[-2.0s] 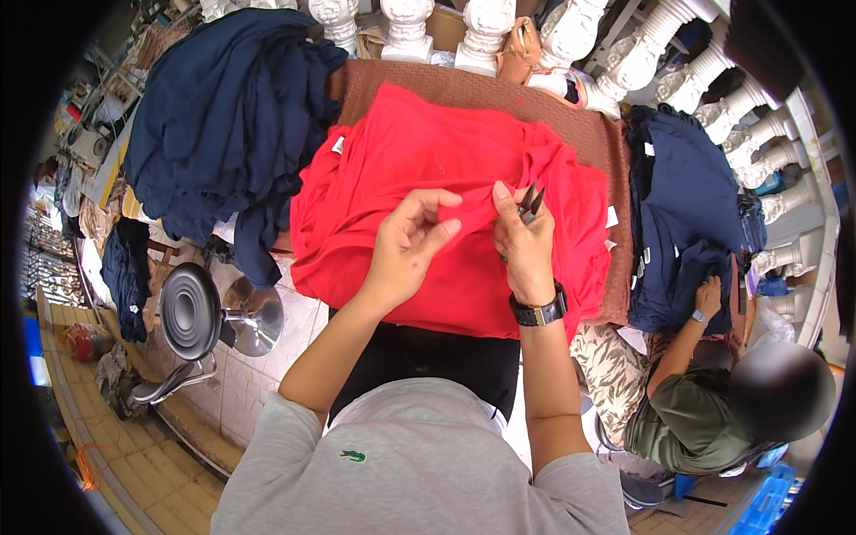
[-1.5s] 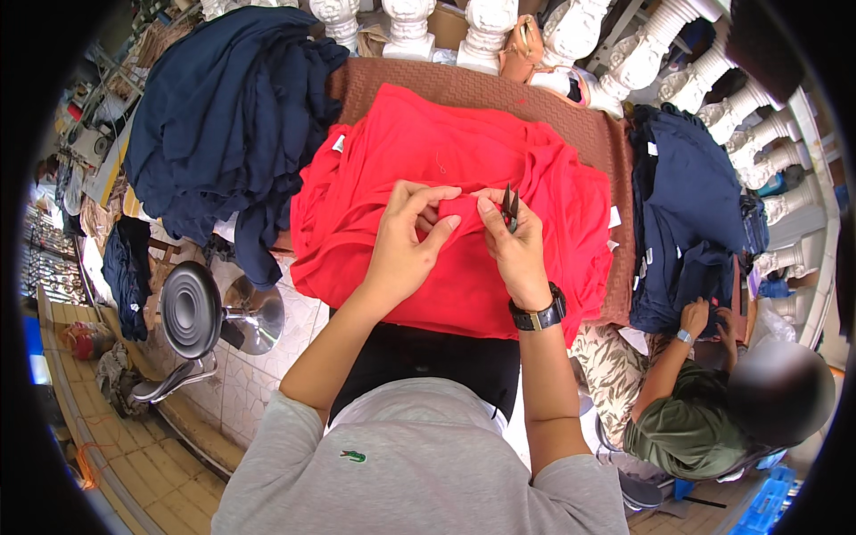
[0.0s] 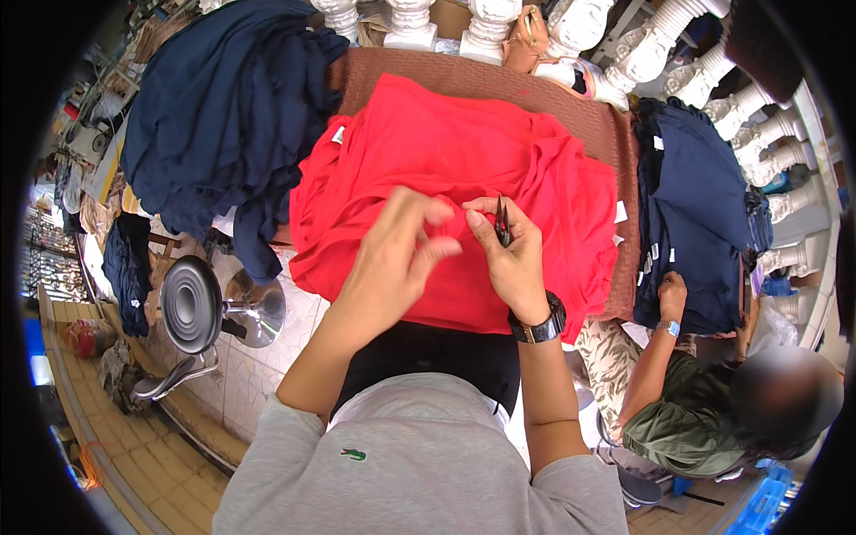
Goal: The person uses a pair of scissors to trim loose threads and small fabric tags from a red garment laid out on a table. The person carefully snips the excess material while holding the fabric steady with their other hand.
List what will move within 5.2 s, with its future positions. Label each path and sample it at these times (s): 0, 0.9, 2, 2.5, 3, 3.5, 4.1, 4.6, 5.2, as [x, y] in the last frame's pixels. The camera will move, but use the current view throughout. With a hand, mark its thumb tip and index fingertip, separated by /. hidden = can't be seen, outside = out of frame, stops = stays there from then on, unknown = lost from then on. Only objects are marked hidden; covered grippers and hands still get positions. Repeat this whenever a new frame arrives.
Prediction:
black thread snips: [503, 225] [500, 229] [500, 230] [498, 233] [497, 235] [502, 234] [499, 236] [491, 238] [492, 239]
left hand: [455, 253]/[449, 231] [443, 212]/[435, 217] [444, 206]/[438, 212] [443, 204]/[436, 212] [453, 209]/[441, 214] [439, 209]/[432, 212] [434, 207]/[432, 210] [444, 216]/[433, 218] [446, 213]/[438, 217]
right hand: [470, 214]/[467, 208] [467, 223]/[465, 213] [466, 223]/[466, 214] [465, 225]/[464, 217] [463, 228]/[463, 220] [468, 226]/[468, 220] [465, 229]/[467, 225] [457, 232]/[459, 224] [459, 233]/[462, 224]

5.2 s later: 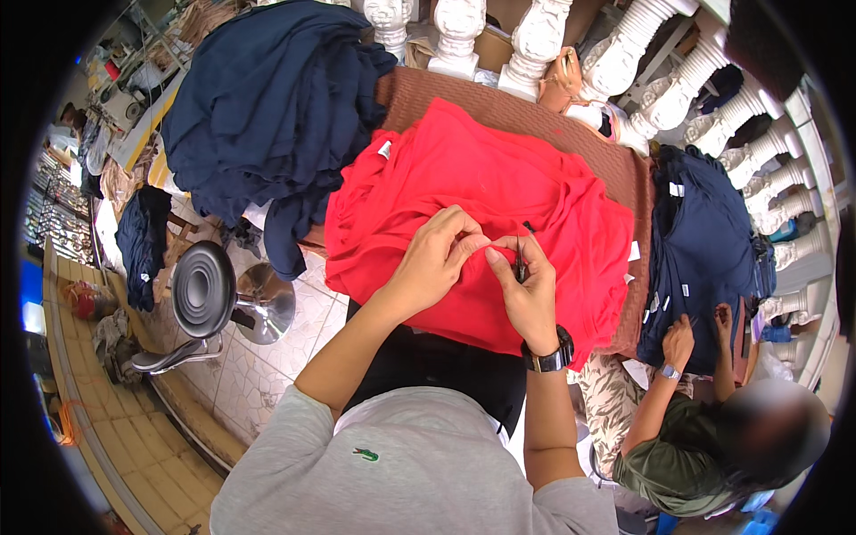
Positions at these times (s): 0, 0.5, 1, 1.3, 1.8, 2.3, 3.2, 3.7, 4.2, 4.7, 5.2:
black thread snips: [519, 263] [522, 264] [517, 268] [549, 261] [477, 288] [482, 292] [572, 205] [579, 218] [565, 245] [519, 220] [661, 216]
left hand: [481, 235]/[473, 238] [464, 224]/[461, 238] [475, 235]/[466, 238] [470, 233]/[468, 244] [476, 248]/[475, 256] [477, 256]/[476, 260] [447, 264]/[445, 233] [454, 396]/[458, 386] [486, 234]/[480, 189] [435, 231]/[438, 187] [408, 288]/[393, 246]
right hand: [489, 255]/[493, 247] [493, 254]/[497, 246] [488, 257]/[492, 249] [526, 250]/[519, 246] [493, 268]/[462, 289] [495, 263]/[473, 289] [537, 189]/[547, 203] [552, 211]/[556, 199] [522, 236]/[541, 204] [502, 216]/[502, 199] [629, 195]/[634, 187]

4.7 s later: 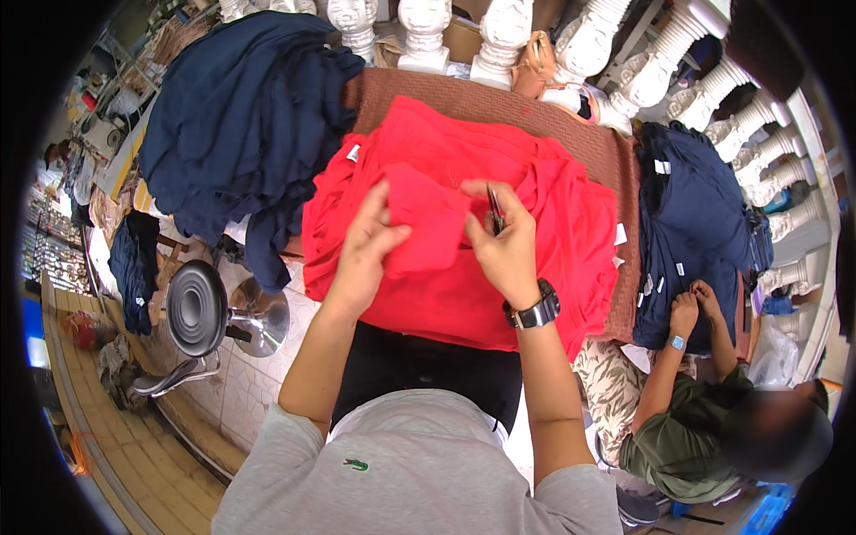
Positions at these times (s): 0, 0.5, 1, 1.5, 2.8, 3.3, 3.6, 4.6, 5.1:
black thread snips: [496, 214] [648, 199] [486, 269] [485, 301] [485, 298] [454, 317] [441, 315] [479, 290] [478, 290]
left hand: [408, 232]/[410, 187] [388, 292]/[369, 251] [408, 283]/[401, 272] [452, 295]/[442, 276] [436, 273]/[438, 267] [426, 270]/[422, 278] [424, 275]/[422, 282] [436, 305]/[424, 288] [434, 278]/[433, 274]
right hand: [478, 212]/[477, 194] [612, 179]/[617, 170] [451, 281]/[462, 274] [457, 303]/[454, 287] [454, 288]/[451, 277] [450, 307]/[436, 301] [451, 293]/[424, 320] [451, 288]/[454, 279] [453, 285]/[451, 283]

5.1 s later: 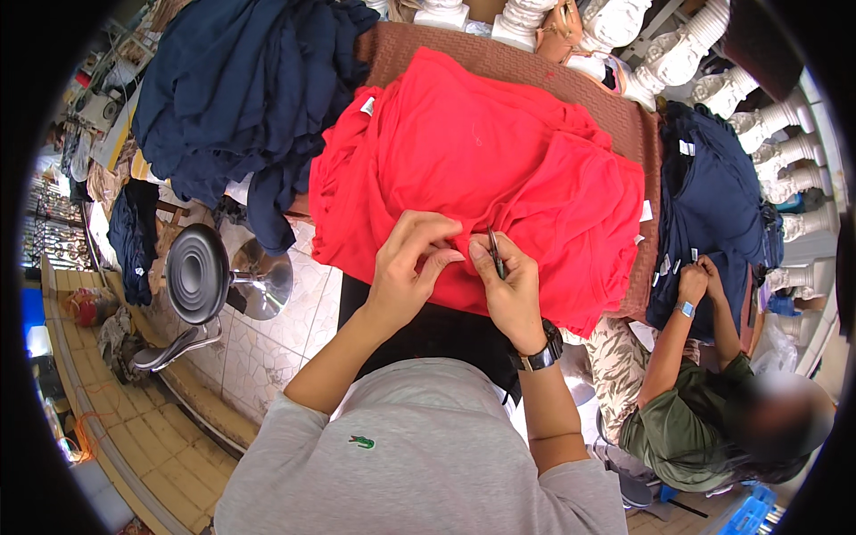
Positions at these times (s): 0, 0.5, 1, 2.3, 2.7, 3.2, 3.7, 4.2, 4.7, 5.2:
black thread snips: [496, 257] [492, 266] [461, 270] [486, 267] [461, 269] [485, 262] [509, 255] [503, 253] [507, 238] [505, 244]
left hand: [450, 243]/[449, 238] [452, 241]/[452, 240] [451, 241]/[449, 243] [446, 241]/[443, 238] [443, 238]/[443, 244] [446, 248]/[443, 251] [446, 267]/[438, 247] [442, 247]/[447, 235] [435, 233]/[436, 231] [442, 232]/[445, 225]
right hand: [471, 250]/[467, 248] [470, 251]/[469, 246] [465, 270]/[442, 291] [471, 250]/[472, 243] [472, 258]/[449, 290] [464, 249]/[455, 289] [476, 258]/[479, 244] [485, 258]/[477, 249] [489, 248]/[479, 238] [477, 243]/[475, 228]

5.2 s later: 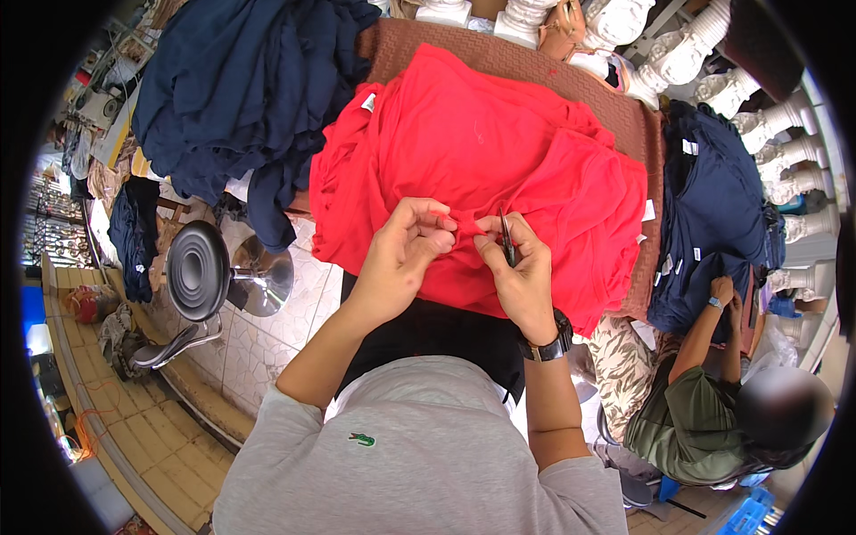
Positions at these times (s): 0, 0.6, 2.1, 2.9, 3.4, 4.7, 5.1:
black thread snips: [508, 242] [463, 260] [523, 236] [525, 242] [533, 239] [449, 274] [464, 278]
left hand: [445, 229]/[447, 222] [446, 229]/[447, 235] [458, 252]/[450, 224] [445, 248]/[444, 224] [437, 226]/[435, 213] [436, 233]/[435, 242] [435, 257]/[428, 260]
right hand: [480, 241]/[477, 226] [478, 254]/[451, 285] [483, 235]/[498, 201] [498, 235]/[488, 208] [501, 239]/[494, 206] [461, 241]/[435, 275] [476, 246]/[461, 285]

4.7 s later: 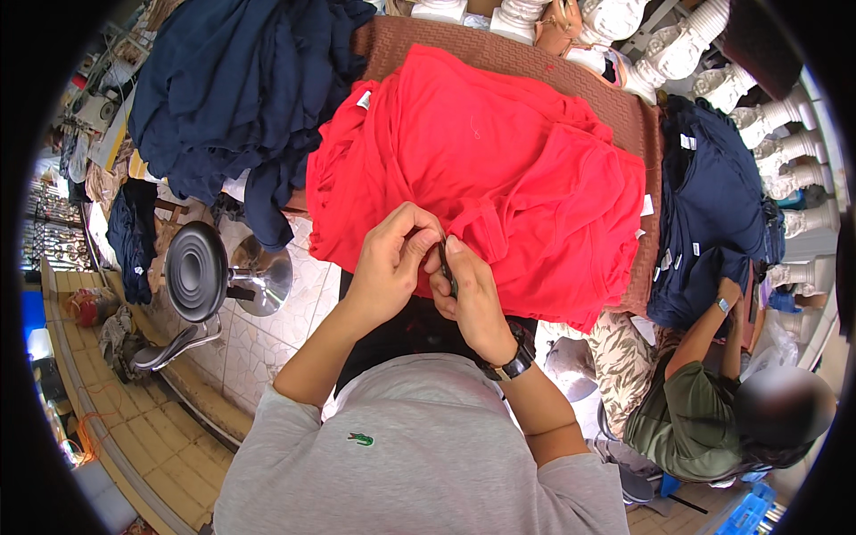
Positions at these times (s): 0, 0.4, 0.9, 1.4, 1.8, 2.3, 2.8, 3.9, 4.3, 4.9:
black thread snips: [447, 270] [462, 274] [509, 202] [539, 192] [533, 215] [539, 215] [539, 220] [534, 227] [490, 238] [498, 241]
left hand: [433, 229]/[432, 238] [433, 253]/[425, 256] [478, 239]/[460, 215] [454, 183]/[461, 186] [493, 202]/[486, 194] [488, 193]/[481, 196] [491, 199]/[492, 195] [479, 190]/[477, 199] [476, 194]/[474, 206] [470, 199]/[469, 207]
right hand: [459, 237]/[433, 272] [474, 242]/[460, 281] [477, 215]/[474, 195] [511, 186]/[504, 182] [507, 205]/[501, 206] [515, 205]/[505, 203] [516, 208]/[505, 205] [516, 206]/[510, 204] [502, 226]/[473, 250] [505, 225]/[493, 246]

